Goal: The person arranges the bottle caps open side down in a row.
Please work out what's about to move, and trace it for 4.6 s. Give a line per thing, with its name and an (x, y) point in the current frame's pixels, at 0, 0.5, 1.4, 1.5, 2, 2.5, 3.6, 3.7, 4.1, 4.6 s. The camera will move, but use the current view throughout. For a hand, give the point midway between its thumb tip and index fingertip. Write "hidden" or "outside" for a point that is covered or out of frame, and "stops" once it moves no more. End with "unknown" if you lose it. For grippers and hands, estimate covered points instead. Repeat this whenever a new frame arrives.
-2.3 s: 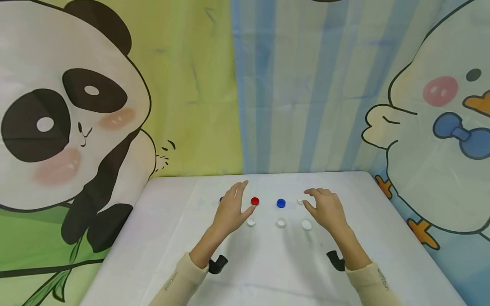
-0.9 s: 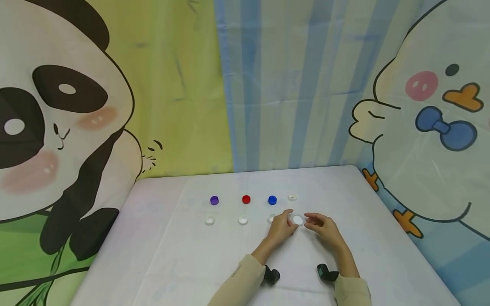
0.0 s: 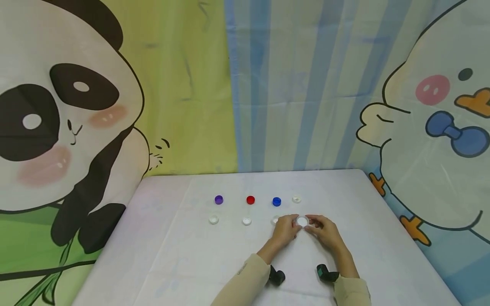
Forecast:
large white bottle cap: (302, 222) (306, 219) (300, 211) (298, 211) (295, 213) (292, 213) (289, 214) (289, 213) (289, 214) (289, 218)
left hand: (299, 221) (302, 219) (296, 212) (293, 213) (290, 214) (285, 211) (283, 216) (282, 216) (282, 216) (283, 221)
right hand: (305, 223) (308, 220) (304, 214) (302, 214) (298, 215) (296, 215) (292, 217) (292, 216) (298, 211) (295, 219)

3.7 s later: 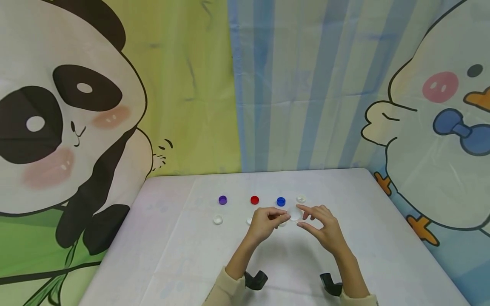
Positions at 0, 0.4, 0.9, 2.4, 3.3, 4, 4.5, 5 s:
large white bottle cap: (295, 214) (294, 215) (295, 219) (293, 218) (304, 219) stops
left hand: (287, 217) (287, 217) (288, 221) (287, 221) (300, 221) (303, 222) (302, 223) (298, 225)
right hand: (298, 217) (303, 212) (301, 220) (295, 220) (308, 221) stops

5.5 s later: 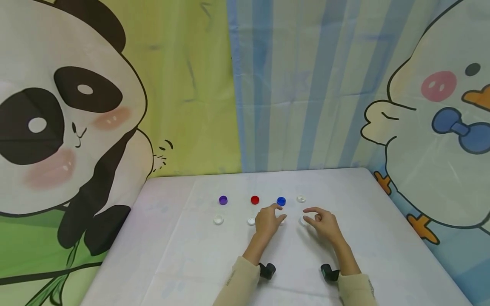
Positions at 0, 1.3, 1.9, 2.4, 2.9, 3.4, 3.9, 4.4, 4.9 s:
plain white bottle cap: (282, 221) (281, 218) (279, 211) (274, 214) (275, 214) (274, 217) stops
left hand: (282, 213) (277, 218) (274, 212) (269, 215) (268, 213) (269, 218) stops
right hand: (303, 216) (282, 218) (282, 213) (277, 217) (278, 218) (277, 221) (276, 222) (278, 221) (280, 220)

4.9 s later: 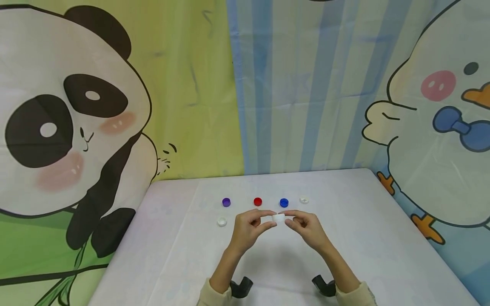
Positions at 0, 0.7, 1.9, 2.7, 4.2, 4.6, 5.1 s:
left hand: (273, 221) (275, 225) (277, 218) (280, 217) (253, 211) (249, 220) (251, 222)
right hand: (282, 220) (283, 222) (285, 219) (284, 219) (274, 218) (260, 222) (257, 222)

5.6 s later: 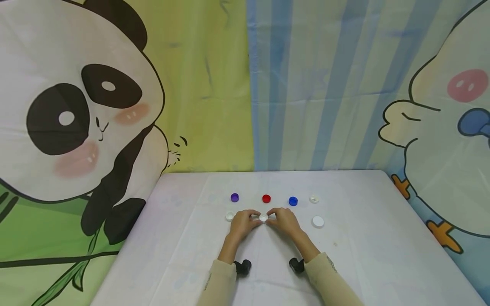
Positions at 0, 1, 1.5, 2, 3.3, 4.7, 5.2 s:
white bottle cap with printed top: (263, 218) (270, 213) (276, 215) (278, 217) (281, 219) (274, 216) (263, 214)
left hand: (259, 219) (265, 213) (271, 215) (272, 218) (276, 221) (270, 218) (260, 215)
right hand: (265, 219) (271, 214) (279, 217) (280, 219) (282, 218) (276, 218) (263, 215)

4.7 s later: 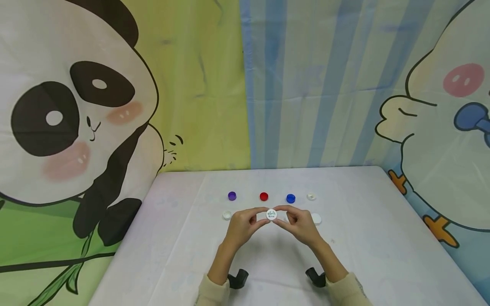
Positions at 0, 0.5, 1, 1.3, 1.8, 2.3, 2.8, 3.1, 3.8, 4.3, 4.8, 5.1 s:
white bottle cap with printed top: (271, 214) (261, 212) (260, 217) (261, 219) (261, 219) (262, 219) (262, 219) (262, 219) (262, 219) (262, 219) hidden hidden
small white bottle cap: (227, 215) (227, 215) (227, 215) (227, 215) (227, 215) (227, 215) (227, 215) (227, 215) (227, 215) (227, 216) (227, 209) (230, 203)
left hand: (267, 217) (257, 214) (258, 219) (258, 221) (258, 221) (248, 216) (220, 209) (220, 212) (222, 215) (222, 216) (223, 210) (225, 206)
right hand: (273, 217) (261, 214) (261, 219) (262, 221) (262, 221) (260, 217) (244, 212) (232, 213) (229, 216) (229, 217) (229, 210) (231, 206)

